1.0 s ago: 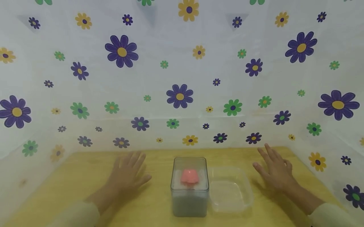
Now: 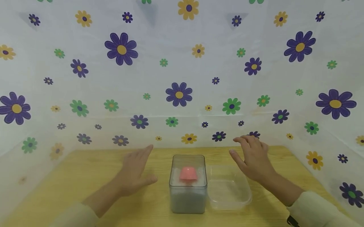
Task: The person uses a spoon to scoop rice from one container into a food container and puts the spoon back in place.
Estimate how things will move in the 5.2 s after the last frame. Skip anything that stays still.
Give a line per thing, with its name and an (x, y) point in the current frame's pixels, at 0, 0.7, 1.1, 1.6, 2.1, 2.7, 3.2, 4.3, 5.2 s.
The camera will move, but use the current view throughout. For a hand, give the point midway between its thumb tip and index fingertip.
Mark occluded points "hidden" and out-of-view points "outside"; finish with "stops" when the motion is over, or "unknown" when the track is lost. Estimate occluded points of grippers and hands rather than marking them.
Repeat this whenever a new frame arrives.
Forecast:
pink plastic scoop: (188, 173) (188, 173) (188, 173) (188, 169) (191, 169) (193, 169) (194, 169) (197, 166) (197, 165)
left hand: (152, 157) (170, 170) (175, 171) (177, 175) stops
right hand: (224, 144) (208, 152) (189, 168) (185, 154) (182, 151) (186, 156) (188, 154) (199, 152) (201, 149)

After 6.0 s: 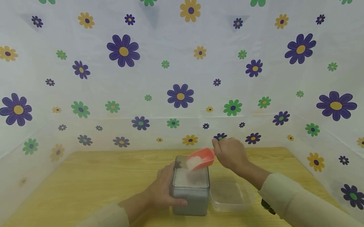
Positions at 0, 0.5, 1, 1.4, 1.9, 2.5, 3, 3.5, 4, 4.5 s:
pink plastic scoop: (202, 158) (216, 155) (230, 165) (229, 168) (226, 174) (225, 177) (225, 179) (229, 179) (234, 177) (233, 175)
right hand: (210, 146) (224, 145) (235, 155) (233, 163) (229, 169) (227, 171) (228, 170) (232, 168) (235, 167) (231, 163)

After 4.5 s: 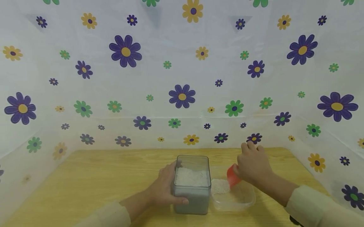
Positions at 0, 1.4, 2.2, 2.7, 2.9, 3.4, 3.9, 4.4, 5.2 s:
pink plastic scoop: (234, 175) (197, 175) (187, 182) (188, 179) (188, 178) (193, 170) (219, 163) (228, 189) (224, 200)
left hand: (179, 174) (177, 182) (177, 181) stops
right hand: (232, 163) (201, 161) (192, 174) (193, 169) (194, 171) (202, 167) (224, 162) (230, 183) (225, 192)

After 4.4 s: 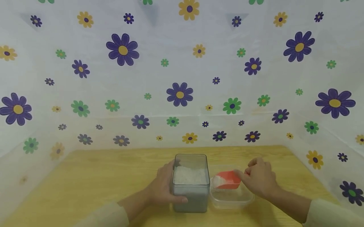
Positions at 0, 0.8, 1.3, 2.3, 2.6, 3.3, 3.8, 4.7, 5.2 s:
pink plastic scoop: (229, 180) (225, 190) (228, 189) (239, 188) (239, 181) (215, 150) (200, 163) (193, 170) (191, 168)
right hand: (230, 173) (226, 182) (228, 180) (238, 177) (240, 168) (220, 144) (205, 154) (197, 159) (196, 161)

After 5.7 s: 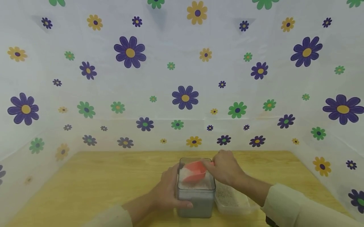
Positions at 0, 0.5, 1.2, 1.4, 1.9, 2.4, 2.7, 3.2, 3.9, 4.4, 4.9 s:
pink plastic scoop: (196, 171) (200, 169) (223, 158) (234, 162) (249, 176) (252, 175) (257, 175) (261, 173) (261, 169) (236, 150) (206, 167)
right hand: (202, 164) (208, 163) (227, 156) (239, 159) (252, 170) (252, 168) (256, 166) (261, 165) (262, 161) (240, 144) (206, 151)

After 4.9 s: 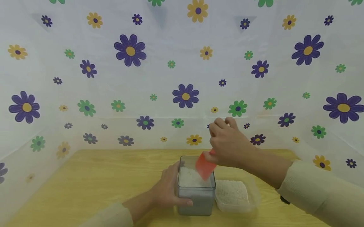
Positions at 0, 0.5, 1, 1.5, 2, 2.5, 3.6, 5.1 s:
pink plastic scoop: (206, 165) (206, 177) (205, 177) (203, 178) (200, 178) (199, 177) (245, 175) (265, 185)
right hand: (206, 149) (191, 157) (201, 159) (207, 170) (206, 174) (206, 172) (249, 171) (265, 176)

